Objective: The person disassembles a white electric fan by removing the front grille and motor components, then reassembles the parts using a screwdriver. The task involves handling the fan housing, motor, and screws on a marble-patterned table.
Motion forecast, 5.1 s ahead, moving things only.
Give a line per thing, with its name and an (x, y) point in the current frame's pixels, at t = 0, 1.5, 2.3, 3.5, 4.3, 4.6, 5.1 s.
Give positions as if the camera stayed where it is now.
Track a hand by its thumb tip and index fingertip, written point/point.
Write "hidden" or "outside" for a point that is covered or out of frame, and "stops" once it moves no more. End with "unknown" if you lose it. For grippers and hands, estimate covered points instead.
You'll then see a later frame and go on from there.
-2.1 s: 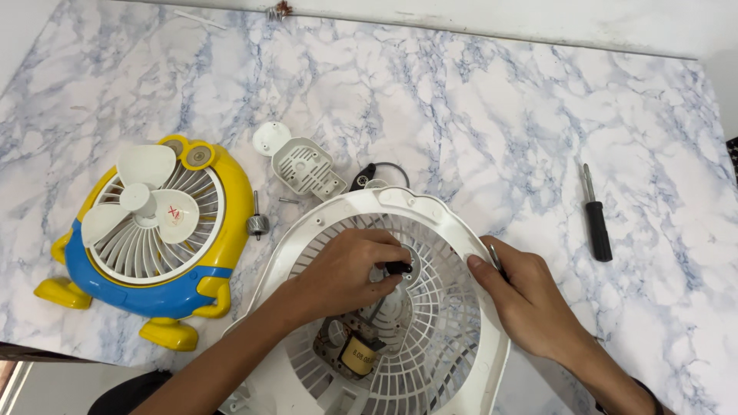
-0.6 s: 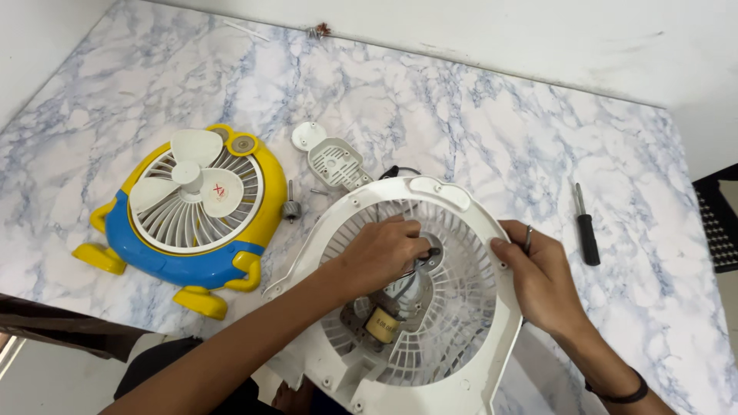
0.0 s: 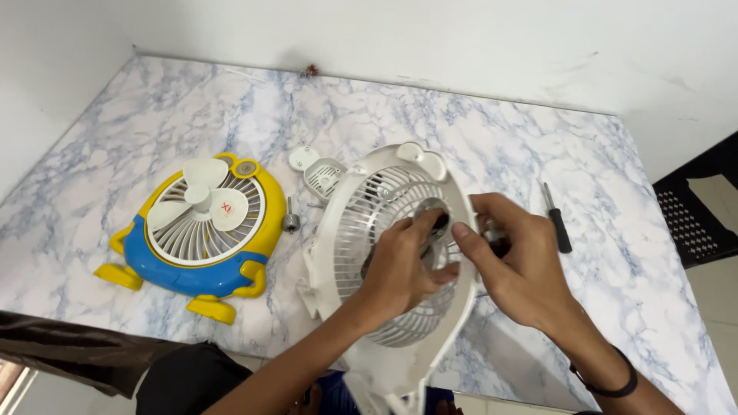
white fan rear housing: (390, 263) (378, 238) (391, 242) (410, 236) (404, 246) (392, 247) (413, 234)
fan motor with yellow coil: hidden hidden hidden (355, 243) (352, 261) (348, 274) (374, 281)
black-handled screwdriver: (498, 244) (473, 228) (473, 231) (503, 228) (525, 272) (511, 279) (535, 252)
black rotary switch: (439, 219) (422, 185) (420, 180) hidden (448, 206) (440, 204) (417, 191)
left hand: (458, 272)/(441, 209) (421, 254)/(431, 229) (436, 257)/(446, 233) (452, 243)/(457, 214) (451, 231)/(449, 215) (452, 229)/(443, 207) (411, 220)/(425, 189)
right hand: (464, 229)/(461, 214) (473, 207)/(456, 195) (466, 216)/(452, 197) (476, 204)/(470, 196) (522, 198)/(496, 209) (469, 269)/(496, 226) (502, 199)/(488, 199)

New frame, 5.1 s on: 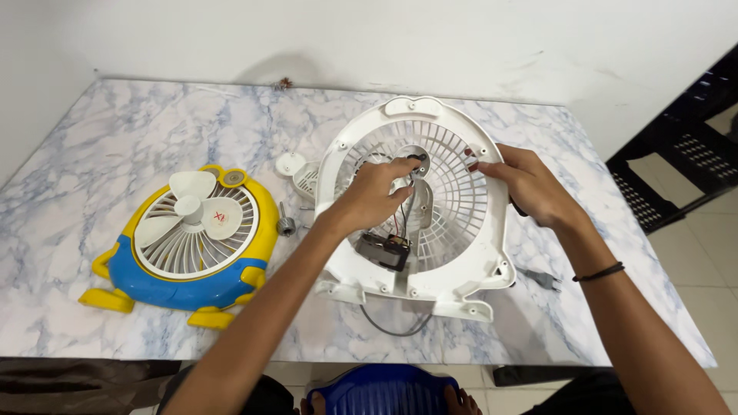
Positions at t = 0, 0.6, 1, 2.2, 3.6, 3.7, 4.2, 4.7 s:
white fan rear housing: (413, 205) (410, 211) (394, 229) (403, 220) stops
fan motor with yellow coil: (384, 249) (389, 239) (387, 231) (365, 220) (392, 233) (392, 233) (393, 222) (392, 201)
black-handled screwdriver: (518, 205) (507, 204) hidden hidden hidden hidden hidden (419, 216)
black rotary switch: (416, 161) (401, 192) stops
left hand: (412, 190)/(420, 163) (379, 244)/(391, 224) (391, 219)/(399, 220) (373, 211)/(385, 211) (410, 231)/(409, 224) (413, 231)/(414, 225) (406, 215)/(409, 212) (402, 190)/(404, 186)
right hand: (486, 163)/(473, 168) (466, 163)/(458, 183) (452, 183)/(442, 199) (408, 250)/(390, 233) (452, 214)/(451, 203) (450, 213)/(450, 202) (449, 213)/(443, 204) (410, 230)/(410, 218)

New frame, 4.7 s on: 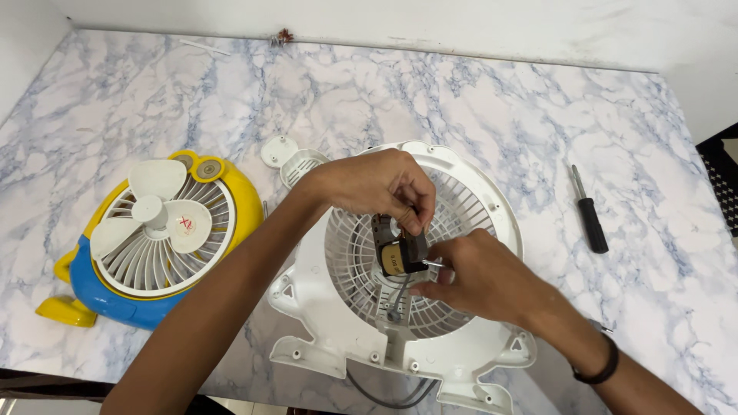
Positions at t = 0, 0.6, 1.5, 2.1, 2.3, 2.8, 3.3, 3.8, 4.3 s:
white fan rear housing: (409, 265) (409, 265) (409, 265) (445, 275) (440, 271) (425, 264) stops
fan motor with yellow coil: (400, 249) (392, 261) (417, 270) (435, 275) (452, 271) (437, 267) stops
black-handled screwdriver: (436, 265) (429, 273) (485, 235) (539, 198) (538, 200) (520, 225) (522, 243) (516, 231) (516, 227)
left hand: (414, 236)/(417, 229) (407, 251)/(410, 245) (441, 265)/(443, 246) (457, 274)/(455, 257) (450, 306)/(465, 254) (417, 289)/(455, 247) (428, 293)/(457, 253) (430, 294)/(460, 253) (422, 293)/(452, 248)
right hand: (421, 287)/(423, 264) (424, 289)/(420, 279) (471, 240)/(452, 252) (529, 196)/(509, 200) (530, 203)/(516, 203) (508, 251)/(519, 216) (508, 261)/(532, 199) (511, 257)/(534, 193) (512, 255)/(530, 189)

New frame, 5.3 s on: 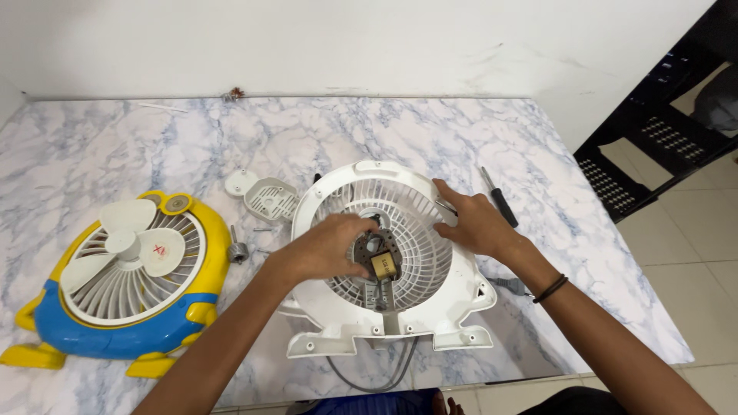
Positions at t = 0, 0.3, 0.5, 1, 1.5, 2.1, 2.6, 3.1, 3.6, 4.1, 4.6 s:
white fan rear housing: (381, 256) (371, 270) (366, 269) (371, 270) (373, 269) (375, 270) (378, 270) (378, 268) (384, 282) (388, 269) (389, 265)
fan motor with yellow coil: (379, 256) (378, 267) (382, 268) (384, 274) (382, 276) (379, 276) (373, 275) (377, 275) (379, 287) (362, 277) (361, 277)
black-handled screwdriver: (447, 209) (439, 212) (434, 213) (436, 215) (436, 212) (438, 224) (420, 228) (382, 255) (386, 274) hidden hidden
left hand: (362, 279)/(374, 233) (378, 292)/(377, 233) (383, 287)/(373, 250) (370, 296)/(374, 262) (376, 303)/(371, 264) (382, 309)/(385, 253) (326, 230)/(325, 180) (322, 223)/(331, 179) (317, 229)/(329, 185) (272, 184)/(272, 173) (246, 215)/(244, 208)
right hand: (438, 229)/(437, 178) (430, 234)/(421, 181) (431, 236)/(419, 183) (431, 237)/(421, 184) (430, 236)/(421, 182) (427, 238)/(423, 187) (406, 232)/(401, 223) (407, 277)/(374, 270) (401, 285)/(387, 283) (376, 293)/(360, 243) (365, 311)/(355, 253)

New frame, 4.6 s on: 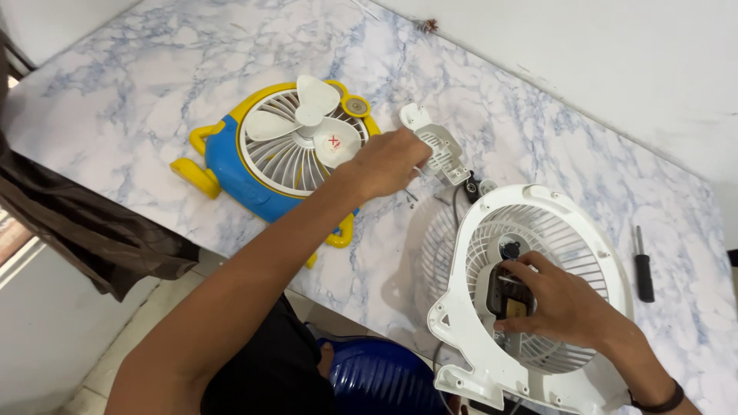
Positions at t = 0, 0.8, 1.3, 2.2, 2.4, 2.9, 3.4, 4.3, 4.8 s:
white fan rear housing: (536, 297) (555, 313) (556, 321) (551, 320) (556, 324) stops
fan motor with yellow coil: (510, 296) (533, 309) (567, 315) (583, 327) (585, 330) (583, 338) (584, 338) (580, 338) (597, 343)
black-handled screwdriver: hidden hidden hidden (619, 330) (618, 333) (609, 335) (602, 331) (595, 329) (606, 333)
black motor bearing bracket: (470, 188) (470, 188) (474, 203) (499, 177) (554, 210) (541, 295) (531, 303) (529, 306) (521, 307)
left hand: (415, 173)/(417, 165) (449, 188)/(463, 184) (453, 198)/(461, 192) (478, 177)/(489, 165) (524, 218)/(528, 205) (520, 290)/(527, 282) (505, 294)/(514, 294) (503, 305)/(510, 288) (502, 293)/(514, 291)
right hand: (494, 329)/(499, 265) (528, 346)/(524, 273) (562, 351)/(563, 276) (576, 357)/(585, 291) (574, 361)/(584, 293) (573, 373)/(576, 303) (573, 371)/(574, 298) (568, 373)/(574, 306) (580, 379)/(590, 309)

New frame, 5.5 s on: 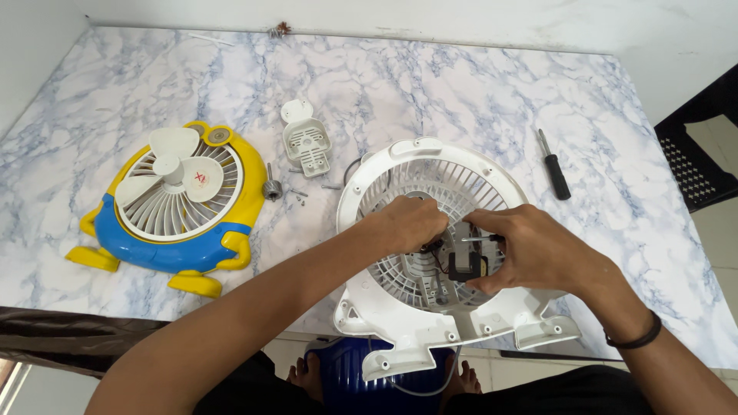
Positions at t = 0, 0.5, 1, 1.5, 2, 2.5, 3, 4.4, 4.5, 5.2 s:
fan motor with yellow coil: (468, 252) (463, 248) (455, 247) (441, 252) (438, 248) (461, 244) (470, 243) (427, 234) stops
black-handled screwdriver: (484, 239) (479, 233) (474, 235) (446, 247) (441, 239) (477, 227) (486, 228) (496, 226) (493, 234) hidden
left hand: (417, 239)/(421, 235) (418, 245)/(414, 239) (411, 237)/(422, 237) (419, 160)/(442, 148) (396, 168)/(411, 158) (418, 232)/(423, 234) (416, 262)/(423, 266) (418, 242)/(430, 205) stops
right hand: (472, 290)/(459, 220) (465, 284)/(450, 216) (464, 280)/(450, 219) (452, 285)/(427, 217) (446, 279)/(422, 215) (474, 274)/(453, 208) (476, 275)/(458, 211) (481, 233)/(490, 232) (478, 244)/(493, 252) (442, 267)/(440, 278)

